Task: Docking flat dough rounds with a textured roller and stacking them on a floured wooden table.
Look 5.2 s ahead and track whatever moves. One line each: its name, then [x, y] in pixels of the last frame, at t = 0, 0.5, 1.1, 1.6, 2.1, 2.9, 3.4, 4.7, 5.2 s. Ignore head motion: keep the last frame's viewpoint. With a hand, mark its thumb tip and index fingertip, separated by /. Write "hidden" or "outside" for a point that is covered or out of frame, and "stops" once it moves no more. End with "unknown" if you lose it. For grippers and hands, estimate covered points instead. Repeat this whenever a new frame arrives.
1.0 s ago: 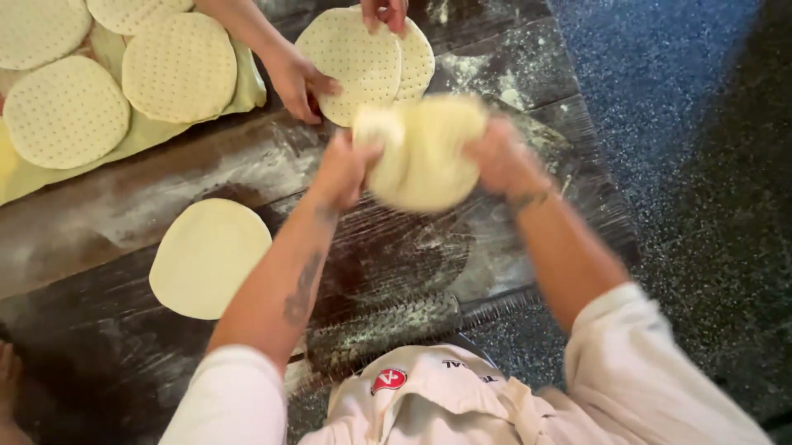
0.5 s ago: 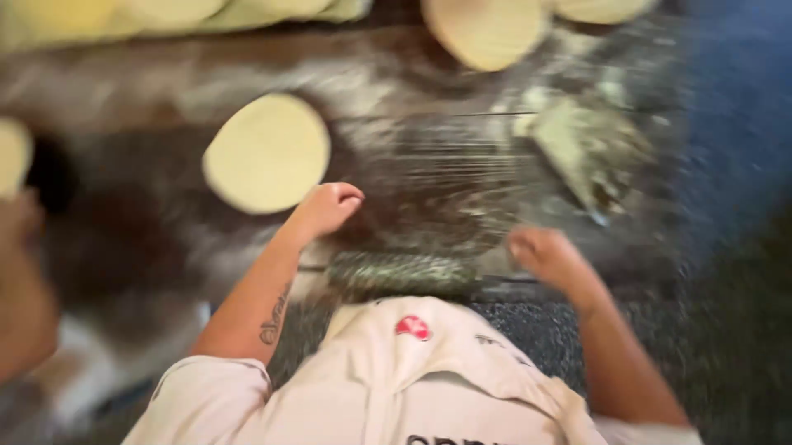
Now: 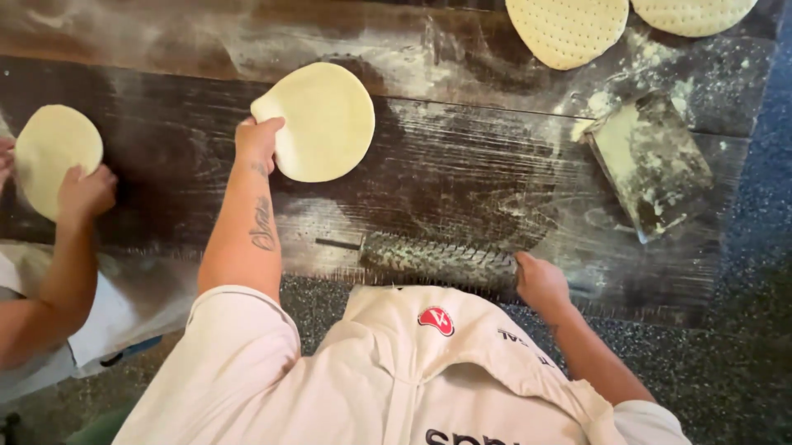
flat dough round: [317, 122] [313, 119] [423, 168] [430, 157] [430, 157] [410, 165] [403, 165] [490, 113] [551, 16]
spiked docking roller: [438, 265] [430, 267] [430, 267] [430, 267] [422, 193] [408, 187] [401, 189] [385, 244] [378, 243]
left hand: [287, 117]/[270, 117] [272, 120]/[263, 117] [377, 153]/[377, 147] [355, 213]/[349, 216] [343, 166]/[328, 176] [354, 122]/[352, 129] [358, 139]/[358, 147] [386, 255]/[381, 227] [293, 211]/[282, 230]
right hand: [520, 271]/[517, 267] [389, 123]/[392, 106] [462, 170]/[464, 157] [521, 239]/[522, 233] [511, 190]/[508, 183] [442, 179]/[436, 154] [432, 178]/[434, 170] [514, 71]/[518, 42] [469, 233]/[468, 232]

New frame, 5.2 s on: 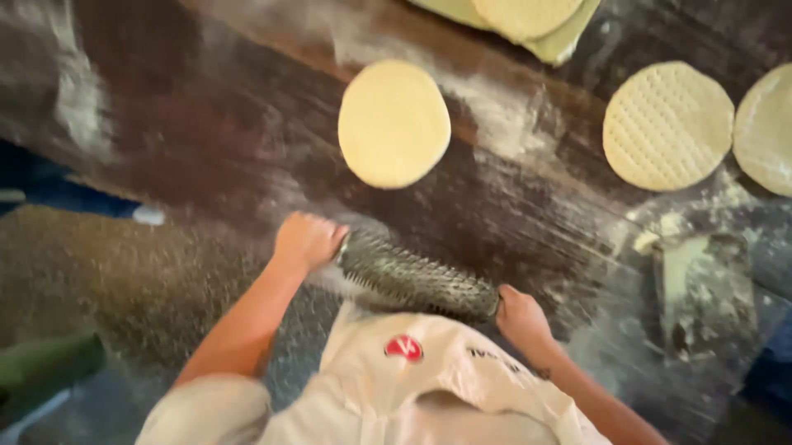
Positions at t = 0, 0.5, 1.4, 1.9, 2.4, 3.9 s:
flat dough round: [394, 124] [392, 73] [394, 141] [425, 146] [423, 172] [630, 84]
spiked docking roller: [417, 278] [388, 67] [393, 168] [384, 198] [351, 242] [375, 221]
left hand: [346, 220]/[325, 232] [295, 30]/[284, 62] [353, 115]/[344, 117] [336, 177]/[336, 156] [360, 267]/[359, 235] [389, 230]/[389, 197]
right hand: [502, 294]/[501, 291] [486, 80]/[481, 66] [419, 157]/[422, 144] [431, 100]/[448, 100] [447, 144]/[442, 136] unknown

